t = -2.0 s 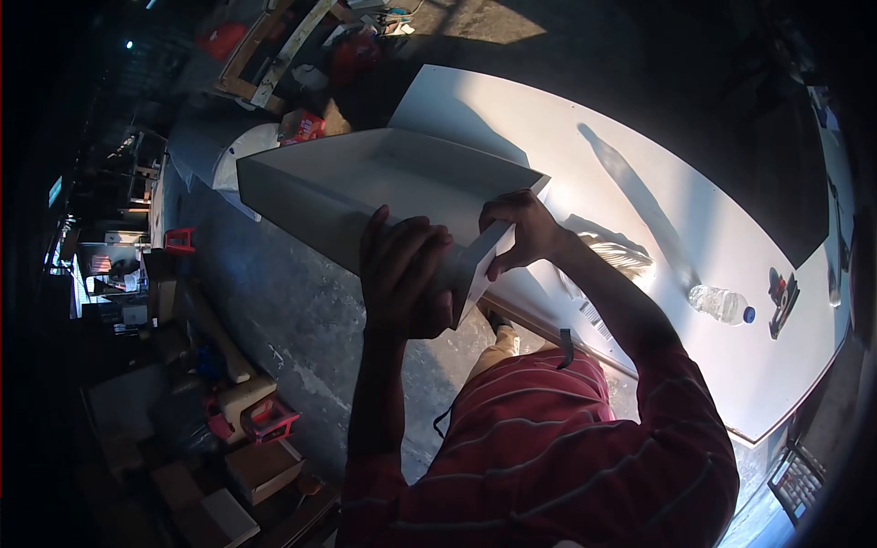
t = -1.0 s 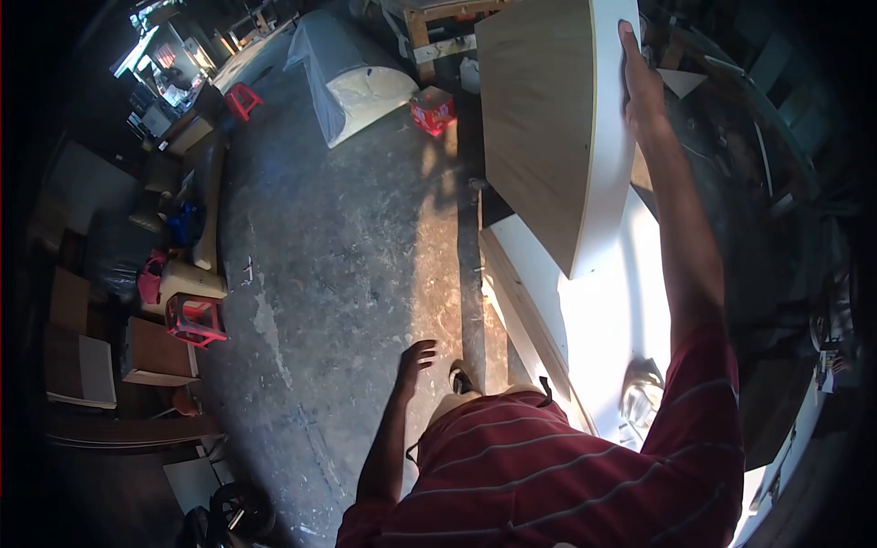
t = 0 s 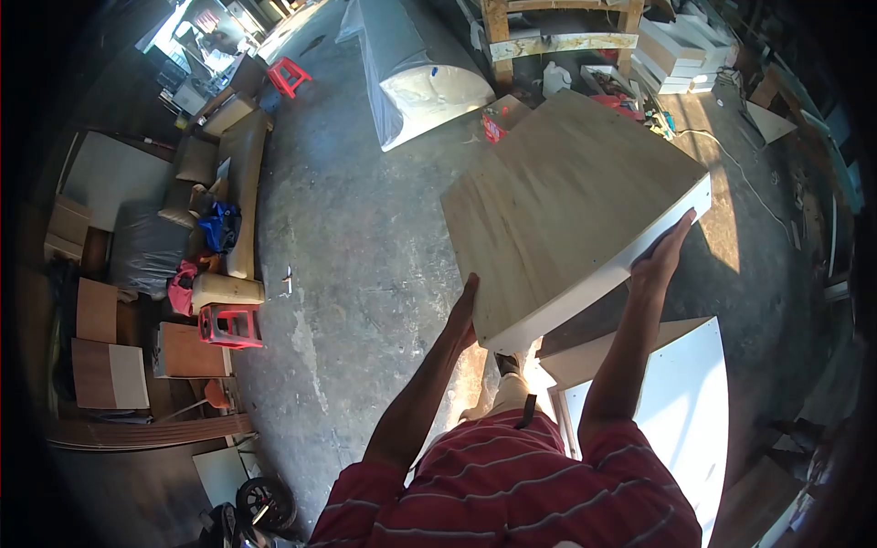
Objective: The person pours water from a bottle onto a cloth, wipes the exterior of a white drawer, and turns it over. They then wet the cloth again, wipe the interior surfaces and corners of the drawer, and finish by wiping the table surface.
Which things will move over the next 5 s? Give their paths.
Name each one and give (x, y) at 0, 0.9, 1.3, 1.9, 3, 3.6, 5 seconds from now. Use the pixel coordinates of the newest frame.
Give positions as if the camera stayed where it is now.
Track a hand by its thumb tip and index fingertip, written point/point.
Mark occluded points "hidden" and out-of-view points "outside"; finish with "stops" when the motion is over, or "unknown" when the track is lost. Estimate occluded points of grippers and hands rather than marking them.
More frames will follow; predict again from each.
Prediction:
white drawer with plywood bottom: (569, 219) (561, 242) (583, 323) (711, 523) outside outside outside
large white ribbed cloth: (638, 527) (638, 527) (638, 527) (638, 527) (638, 527) (638, 527) outside
left hand: (473, 267)/(495, 270) (463, 317)/(483, 313) (463, 374)/(491, 359) (629, 535)/(651, 498) outside outside outside
right hand: (690, 205)/(667, 189) (691, 244)/(669, 225) (722, 408)/(701, 343) unknown

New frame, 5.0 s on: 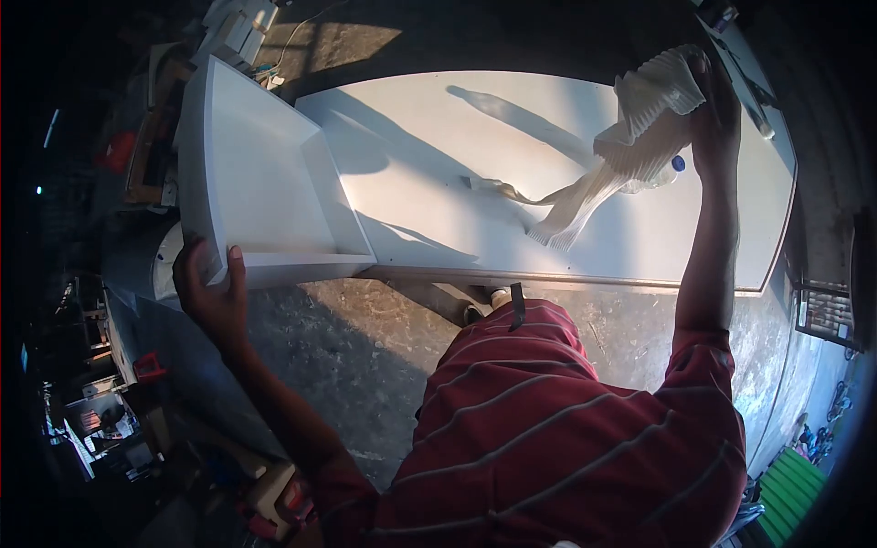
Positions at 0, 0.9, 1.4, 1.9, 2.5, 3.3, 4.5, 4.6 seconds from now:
large white ribbed cloth: (647, 116) (526, 124) (471, 101) (412, 82) (341, 319) (385, 293) (288, 222) (288, 221)
small white ribbed cloth: (559, 226) (559, 226) (559, 226) (559, 226) (549, 210) (588, 223) stops
left hand: (233, 245)/(202, 232) (543, 182)/(509, 147) unknown
right hand: (704, 59)/(683, 53) (551, 32)/(512, 56) unknown

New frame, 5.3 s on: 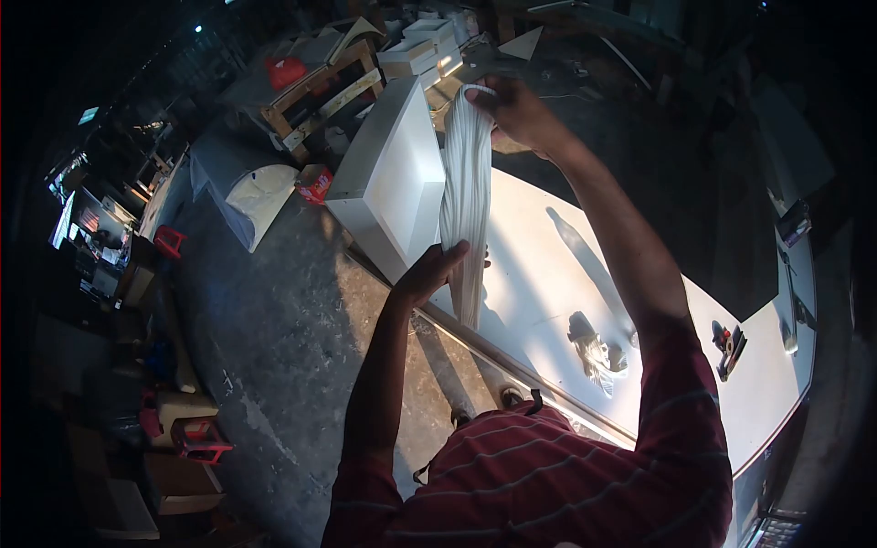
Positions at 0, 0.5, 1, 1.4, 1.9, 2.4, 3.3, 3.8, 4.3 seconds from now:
large white ribbed cloth: (467, 192) (462, 244) (498, 301) (514, 308) (488, 291) (455, 277) (460, 267) (471, 272) (464, 267)
clear water bottle with blue cap: (662, 322) (662, 322) (662, 322) (663, 330) (595, 285) (489, 285) (484, 274) (493, 265) (503, 278)
left hand: (468, 242)/(473, 243) (453, 233)/(469, 232) (483, 280)/(495, 281) (492, 283)/(510, 286) (463, 273)/(484, 271) (432, 261)/(456, 257) (436, 253)/(463, 250) (449, 256)/(471, 255) (438, 251)/(466, 250)
right hand: (464, 92)/(462, 96) (495, 294)/(483, 283) (572, 318)/(579, 312) (651, 327)/(678, 329) (581, 301)/(592, 279) (501, 309)/(512, 282) (495, 298)/(510, 280) (499, 288)/(515, 275) (504, 301)/(518, 282)

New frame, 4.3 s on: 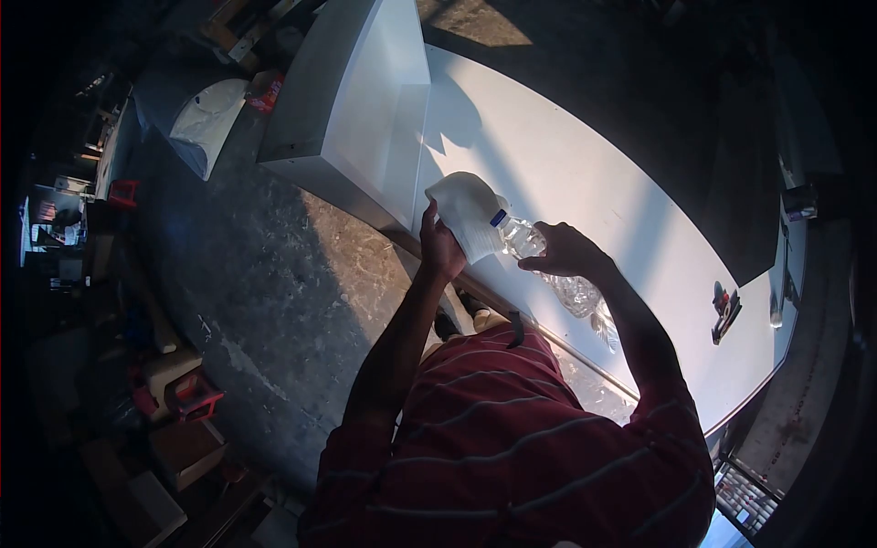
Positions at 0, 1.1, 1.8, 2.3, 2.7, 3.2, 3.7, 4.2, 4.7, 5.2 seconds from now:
white drawer with plywood bottom: (356, 116) (356, 116) (356, 116) (353, 103) (340, 107) (339, 105) (338, 110) stops
large white ribbed cloth: (467, 214) (474, 236) (475, 132) (349, 57) (370, 9) (315, 120) (340, 30) (297, 156) (350, 48) (382, 53)
clear water bottle with blue cap: (523, 238) (569, 232) stops
left hand: (432, 194)/(467, 187) (433, 202)/(470, 199) (389, 153)/(395, 100) (356, 57)/(350, 24) (357, 61)/(345, 28) stops
right hand: (521, 266)/(535, 235) (543, 241)/(502, 233) (507, 121)/(473, 108) (356, 78)/(353, 63) (351, 33)/(356, 10) (313, 137)/(301, 118) (336, 35)/(336, 12) (325, 177)/(306, 171) (338, 77)/(339, 50) (380, 56)/(385, 46)

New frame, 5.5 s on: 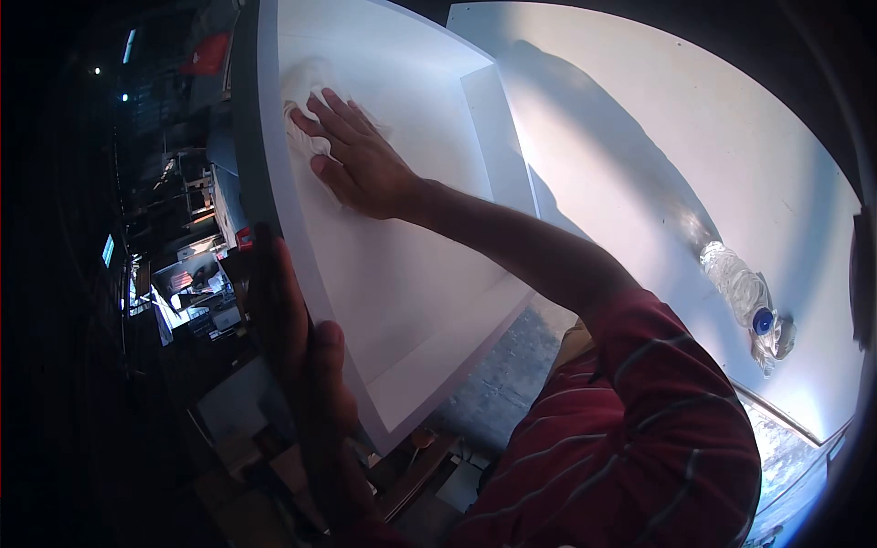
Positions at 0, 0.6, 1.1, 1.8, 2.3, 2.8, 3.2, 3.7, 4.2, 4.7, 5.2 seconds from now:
white drawer with plywood bottom: (381, 222) (375, 219) (369, 247) (378, 241) (364, 243) (379, 248) (378, 268) (382, 272) (376, 285) (375, 284) (368, 286)
large white ribbed cloth: (312, 107) (396, 68) (461, 90) (397, 101) (411, 150) (299, 82) (377, 349) (413, 359) (452, 315) (503, 280) (471, 303)
right hand: (332, 142)/(322, 98) (392, 97)/(395, 82) (458, 88)/(462, 95) (409, 110)/(392, 107) (419, 213)/(392, 180) (300, 116)/(282, 82) (428, 350)/(406, 363) (453, 347)/(421, 347) (476, 327)/(445, 317) (513, 281)/(498, 282) (499, 301)/(479, 300)

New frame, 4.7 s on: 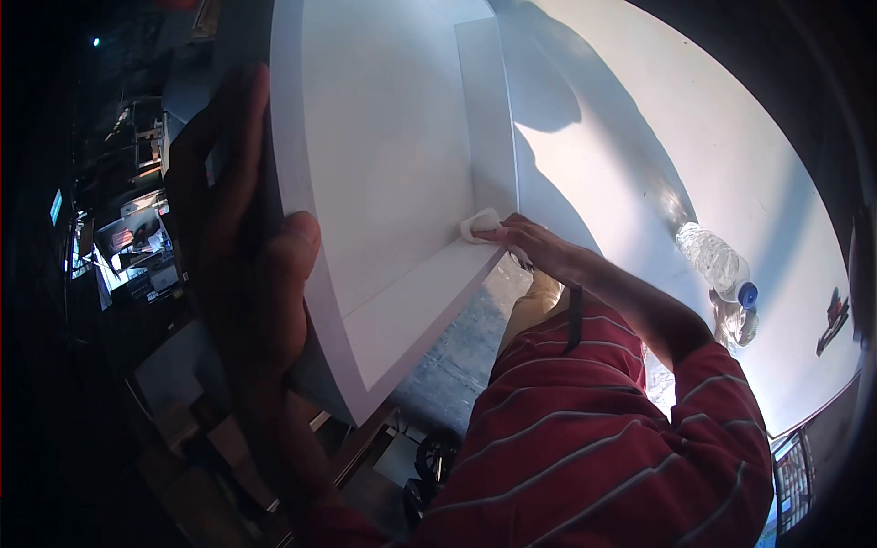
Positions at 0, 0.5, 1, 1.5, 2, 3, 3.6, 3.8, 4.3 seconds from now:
white drawer with plywood bottom: (384, 164) (366, 171) (379, 166) (388, 168) (382, 81) (397, 66) (394, 53) (416, 57) (404, 50)
large white ribbed cloth: (482, 227) (448, 248) (446, 246) (371, 298) (375, 229) hidden outside outside outside
left hand: (300, 232)/(258, 66) (302, 229)/(264, 66) (317, 231)/(271, 64) (293, 199)/(262, 72) (222, 186)/(191, 60) (312, 194)/(253, 71) (310, 197)/(253, 71) (323, 200)/(258, 74) (302, 201)/(249, 85)
right hand: (496, 228)/(473, 231) (484, 245)/(454, 246) (481, 240)/(447, 242) (436, 320)/(366, 307) (421, 253)/(345, 183) unknown

